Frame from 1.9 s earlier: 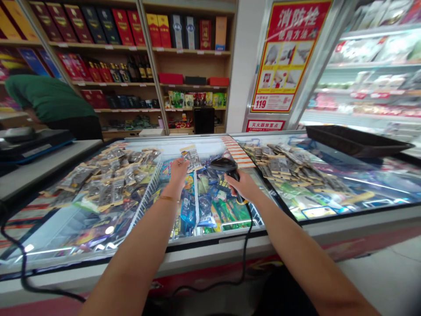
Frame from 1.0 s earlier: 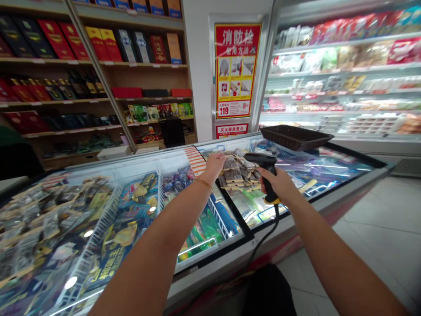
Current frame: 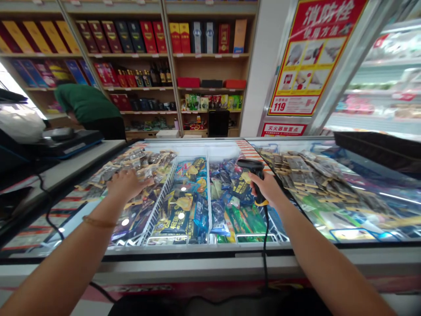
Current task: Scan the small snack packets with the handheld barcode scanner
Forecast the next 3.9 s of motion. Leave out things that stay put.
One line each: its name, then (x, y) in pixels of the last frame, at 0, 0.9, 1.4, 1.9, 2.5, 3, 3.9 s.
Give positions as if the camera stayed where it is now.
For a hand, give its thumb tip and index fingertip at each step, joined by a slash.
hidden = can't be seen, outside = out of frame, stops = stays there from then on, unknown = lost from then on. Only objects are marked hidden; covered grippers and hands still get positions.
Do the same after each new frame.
black handheld barcode scanner: (254, 170) (249, 173) (243, 175) (244, 174) (244, 172) (282, 165) (301, 163)
small clear snack packet: hidden (210, 162) (216, 162) (216, 162) (213, 161) (228, 156) hidden
right hand: (245, 173)/(253, 177) (243, 178)/(248, 181) (239, 184)/(245, 187) (239, 183)/(245, 187) (241, 182)/(246, 185) (274, 169)/(279, 174) (291, 166)/(298, 172)

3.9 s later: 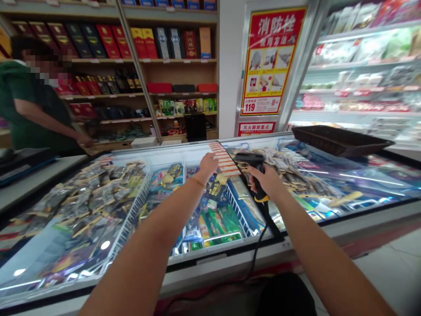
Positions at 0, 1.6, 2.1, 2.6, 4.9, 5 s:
black handheld barcode scanner: (253, 163) (207, 181) (201, 183) (211, 178) stops
left hand: (213, 161)/(210, 157) (175, 174)/(176, 172) unknown
right hand: (245, 167)/(253, 172) (202, 189)/(209, 191) (199, 193)/(206, 195) (206, 184)/(212, 187) (202, 182)/(209, 185) (202, 183)/(209, 185)

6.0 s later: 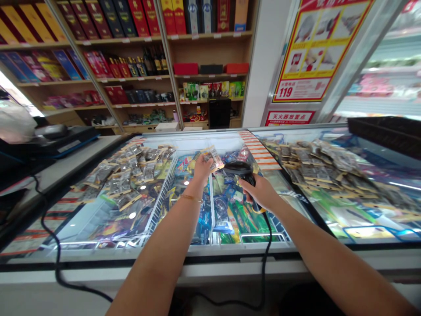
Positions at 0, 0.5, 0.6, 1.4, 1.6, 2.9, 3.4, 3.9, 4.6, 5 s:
black handheld barcode scanner: (241, 171) (255, 165) (271, 159) (404, 163) (369, 158) (248, 168) (244, 169) (235, 174) (277, 162) (400, 163)
small clear snack packet: (214, 159) (213, 159) (223, 159) hidden hidden hidden hidden hidden hidden hidden
small clear snack packet: hidden hidden hidden hidden hidden (181, 165) (205, 159) hidden hidden (316, 167)
left hand: (215, 159)/(211, 157) (219, 160)/(214, 157) (226, 158)/(219, 153) (316, 139)/(314, 137) (290, 141)/(288, 138) (187, 168)/(172, 166) (199, 164)/(200, 161) unknown
right hand: (238, 181)/(244, 184) (248, 171)/(255, 175) (263, 166)/(270, 172) (379, 166)/(389, 176) (349, 162)/(359, 171) (241, 176)/(248, 178) (238, 179)/(245, 181) (233, 186)/(240, 187) (270, 173)/(276, 177) (375, 169)/(385, 179)

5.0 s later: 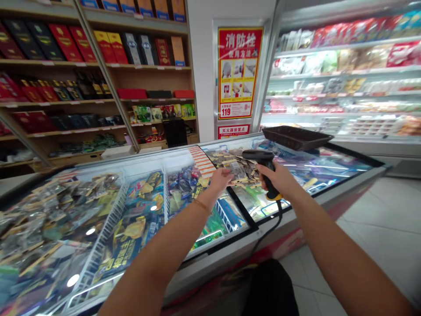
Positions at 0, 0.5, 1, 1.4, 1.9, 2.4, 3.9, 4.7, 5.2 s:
black handheld barcode scanner: (262, 161) (287, 159) (221, 165) (189, 180) (193, 182) (191, 183) (204, 174) (256, 162) (196, 166)
small clear snack packet: (236, 170) (257, 158) hidden hidden hidden hidden hidden hidden hidden
small clear snack packet: hidden hidden hidden hidden (146, 185) (148, 181) (160, 177) hidden hidden
left hand: (237, 176)/(230, 173) (250, 164)/(255, 154) (176, 177)/(176, 172) (118, 194)/(111, 193) (147, 187)/(140, 185) (149, 183)/(145, 181) (164, 176)/(157, 174) (225, 149)/(224, 153) (153, 177)/(146, 172)
right hand: (253, 166)/(261, 172) (276, 163)/(283, 169) (213, 170)/(221, 174) (184, 187)/(191, 189) (188, 189)/(195, 192) (186, 192)/(194, 194) (199, 182)/(206, 186) (249, 167)/(254, 173) (190, 171)/(197, 175)

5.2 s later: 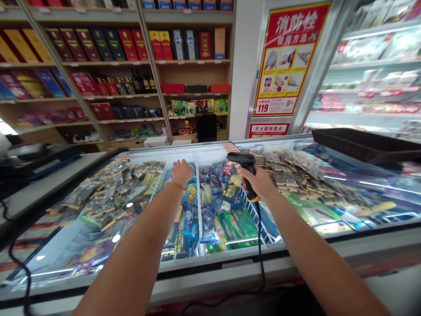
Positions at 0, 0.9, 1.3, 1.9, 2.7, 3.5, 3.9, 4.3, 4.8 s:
black handheld barcode scanner: (244, 163) (238, 175) (231, 180) (225, 182) (249, 172) (344, 166) (304, 165) (237, 166) (234, 173)
small clear snack packet: hidden hidden (194, 177) (194, 168) hidden hidden hidden hidden hidden
left hand: (192, 168)/(186, 162) (191, 175)/(181, 172) (198, 184)/(189, 180) (194, 175)/(191, 172) unknown
right hand: (238, 169)/(243, 173) (232, 183)/(238, 186) (227, 189)/(233, 191) (223, 193)/(230, 195) (244, 177)/(249, 181) (330, 168)/(336, 175) (292, 168)/(299, 174) (231, 171)/(236, 174) (228, 180)/(233, 182)

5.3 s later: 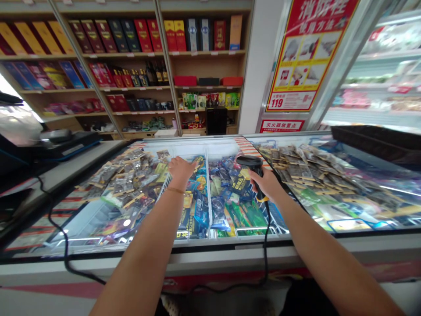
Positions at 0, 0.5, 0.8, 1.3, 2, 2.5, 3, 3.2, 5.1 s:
black handheld barcode scanner: (253, 166) (248, 167) (243, 168) (241, 169) (250, 164) (329, 161) (333, 161) (289, 151) (251, 167)
small clear snack packet: hidden (193, 157) (201, 153) (203, 154) (202, 152) (266, 144) hidden hidden hidden
small clear snack packet: (162, 155) (162, 155) (162, 155) (162, 155) (162, 155) (162, 155) (162, 155) (162, 155) (209, 157)
left hand: (195, 163)/(180, 159) (192, 165)/(190, 163) (203, 163)/(200, 161) (204, 164)/(201, 162) (204, 164)/(203, 164) (270, 149)/(261, 144) unknown
right hand: (247, 171)/(251, 174) (242, 174)/(248, 177) (239, 177)/(244, 180) (238, 179)/(242, 181) (245, 172)/(249, 175) (318, 164)/(324, 172) (320, 163)/(326, 172) (280, 154)/(286, 161) (245, 173)/(250, 178)

